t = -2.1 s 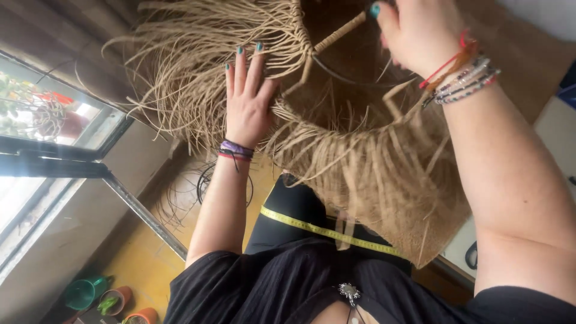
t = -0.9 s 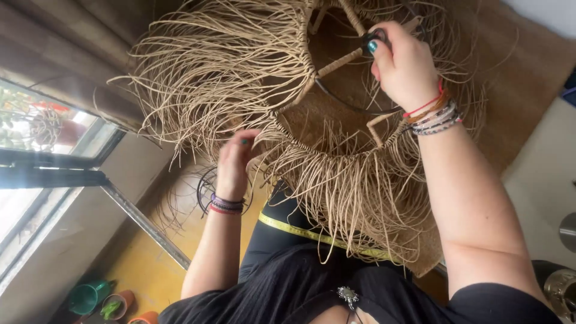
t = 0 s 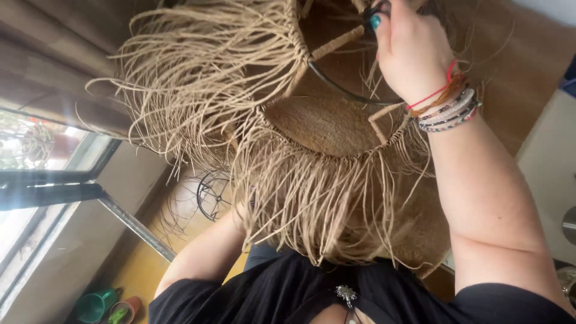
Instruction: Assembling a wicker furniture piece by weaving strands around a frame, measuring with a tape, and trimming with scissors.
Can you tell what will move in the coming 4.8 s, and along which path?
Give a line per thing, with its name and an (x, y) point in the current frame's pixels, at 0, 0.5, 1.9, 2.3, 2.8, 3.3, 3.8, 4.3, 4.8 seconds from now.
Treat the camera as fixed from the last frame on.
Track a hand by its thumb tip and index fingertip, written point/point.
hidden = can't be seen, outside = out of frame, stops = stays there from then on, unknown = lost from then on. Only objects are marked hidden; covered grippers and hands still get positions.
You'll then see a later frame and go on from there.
round wire frame with wicker strands: (342, 67) (341, 64) (383, 77) (329, 82) (324, 90) (307, 64) (295, 72) stops
left hand: (332, 171)/(351, 160) (237, 183)/(251, 167) (226, 62)/(233, 43) (196, 57)/(197, 30) (177, 93)/(167, 61) (190, 128)/(199, 113) (191, 149)/(201, 139) (189, 127)/(188, 132) (245, 145)/(235, 118)
right hand: (381, 19)/(380, 14) (367, 21)/(378, 22) (406, 51)/(424, 19) (323, 64)/(335, 48) (310, 86)/(309, 70) (285, 57)/(288, 47) (281, 63)/(280, 56) (278, 67)/(271, 37) (287, 168)/(281, 144)

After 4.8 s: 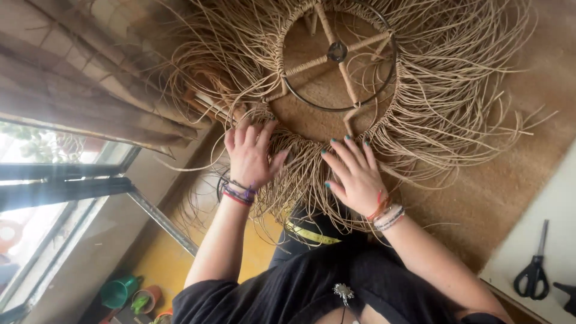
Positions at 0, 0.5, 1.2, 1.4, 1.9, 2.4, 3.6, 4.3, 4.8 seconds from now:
yellow measuring tape: (322, 238) (322, 238) (402, 281) (381, 263) outside outside outside outside (394, 317)
single wicker strand: hidden hidden hidden hidden hidden hidden hidden outside (422, 314)
left hand: (282, 152)/(273, 124) (251, 172)/(245, 150) (375, 267)/(380, 261) (354, 262)/(363, 246) outside outside outside outside (380, 307)/(378, 306)
right hand: (327, 178)/(322, 153) (350, 194)/(345, 174) (485, 309)/(478, 304) outside outside (439, 306)/(443, 302) outside outside (423, 315)/(415, 309)

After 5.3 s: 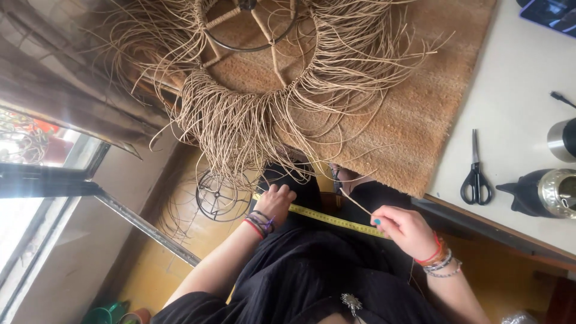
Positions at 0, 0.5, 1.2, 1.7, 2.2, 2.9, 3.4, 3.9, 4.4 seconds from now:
yellow measuring tape: (324, 218) (342, 230) (366, 227) (380, 229) (373, 193) (362, 200) (346, 190) (305, 220) (345, 231)
single wicker strand: (364, 209) (381, 214) (368, 212) (376, 201) (421, 183) (364, 193) (348, 189) (314, 213) (349, 234)
left hand: (290, 205)/(292, 201) (314, 223)/(319, 223) (359, 230)/(361, 223) (371, 222)/(372, 217) (331, 172)/(332, 167) (358, 197)/(360, 189) (303, 155)/(305, 154) (259, 191)/(228, 162) (315, 222)/(313, 221)
right hand: (377, 218)/(374, 222) (396, 221)/(392, 223) (377, 213)/(367, 208) (384, 208)/(376, 209) (430, 199)/(425, 196) (381, 212)/(377, 217) (396, 222)/(383, 222) (371, 233)/(363, 237) (396, 245)/(385, 249)

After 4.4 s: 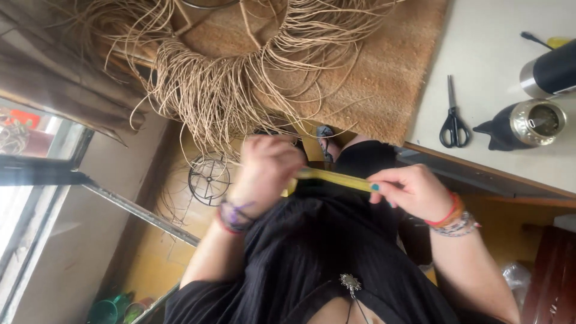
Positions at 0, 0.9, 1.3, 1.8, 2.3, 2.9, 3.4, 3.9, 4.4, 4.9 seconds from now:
yellow measuring tape: (328, 176) (351, 173) (343, 162) (373, 165) (356, 161) (389, 169) (385, 166) (389, 169) stops
single wicker strand: (333, 178) (352, 178) (340, 177) (376, 178) (359, 172) (392, 184) (382, 178) stops
left hand: (298, 169)/(296, 169) (312, 167)/(308, 168) (291, 160)/(298, 150) (345, 162)/(345, 165) (298, 155)/(303, 159) (369, 169)/(367, 176) (338, 157)/(332, 164) (324, 157)/(319, 165) (316, 156)/(311, 164) (320, 158)/(315, 166)
right hand: (378, 185)/(368, 191) (408, 190)/(397, 189) (410, 191)/(402, 195) (418, 178)/(405, 175) (421, 177)/(413, 179) (421, 183)/(412, 182) (435, 189)/(426, 187) (446, 192)/(438, 189) (450, 193)/(442, 190) (448, 192)/(444, 190)

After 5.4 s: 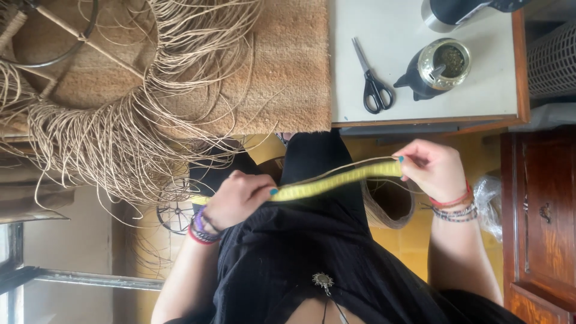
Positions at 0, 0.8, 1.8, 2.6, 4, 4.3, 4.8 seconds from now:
yellow measuring tape: (311, 187) (255, 196) stops
black-handled scissors: (371, 79) (371, 79) (318, 173) (286, 166) (296, 82) stops
single wicker strand: (347, 166) (331, 157) (275, 128) (269, 139) (272, 144) (281, 171) (285, 173)
left hand: (276, 186)/(271, 196) (326, 160)/(325, 162) (257, 137)/(262, 148) (268, 158)/(272, 166) (266, 153)/(268, 153) (282, 136)/(281, 133) (286, 151)/(284, 142)
right hand: (401, 161)/(395, 160) (338, 156)/(337, 158) (328, 205)/(318, 185) (290, 197)/(291, 182) (306, 139)/(300, 156) (294, 145)/(280, 152) (290, 160)/(281, 177)

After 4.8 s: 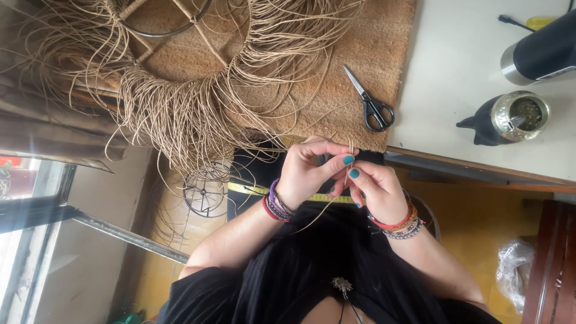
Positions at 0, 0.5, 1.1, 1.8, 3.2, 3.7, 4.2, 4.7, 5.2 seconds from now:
single wicker strand: (344, 180) (346, 161) (340, 184) (334, 182) (351, 189) (329, 175) (351, 180) (331, 172) (352, 169)
left hand: (353, 160)/(353, 151) (313, 132)/(319, 133) (337, 179)/(342, 176) (270, 175)/(281, 181) (347, 217)/(342, 174) (266, 169)/(260, 174) (346, 176)/(334, 181) (292, 169)/(288, 171) (343, 177)/(347, 173)
right hand: (350, 169)/(337, 183) (366, 172)/(358, 184) (366, 182)/(364, 190) (391, 192)/(383, 196) (357, 192)/(356, 193) (402, 185)/(397, 185) (362, 178)/(356, 181) (383, 179)/(378, 183) (364, 163)/(364, 161)

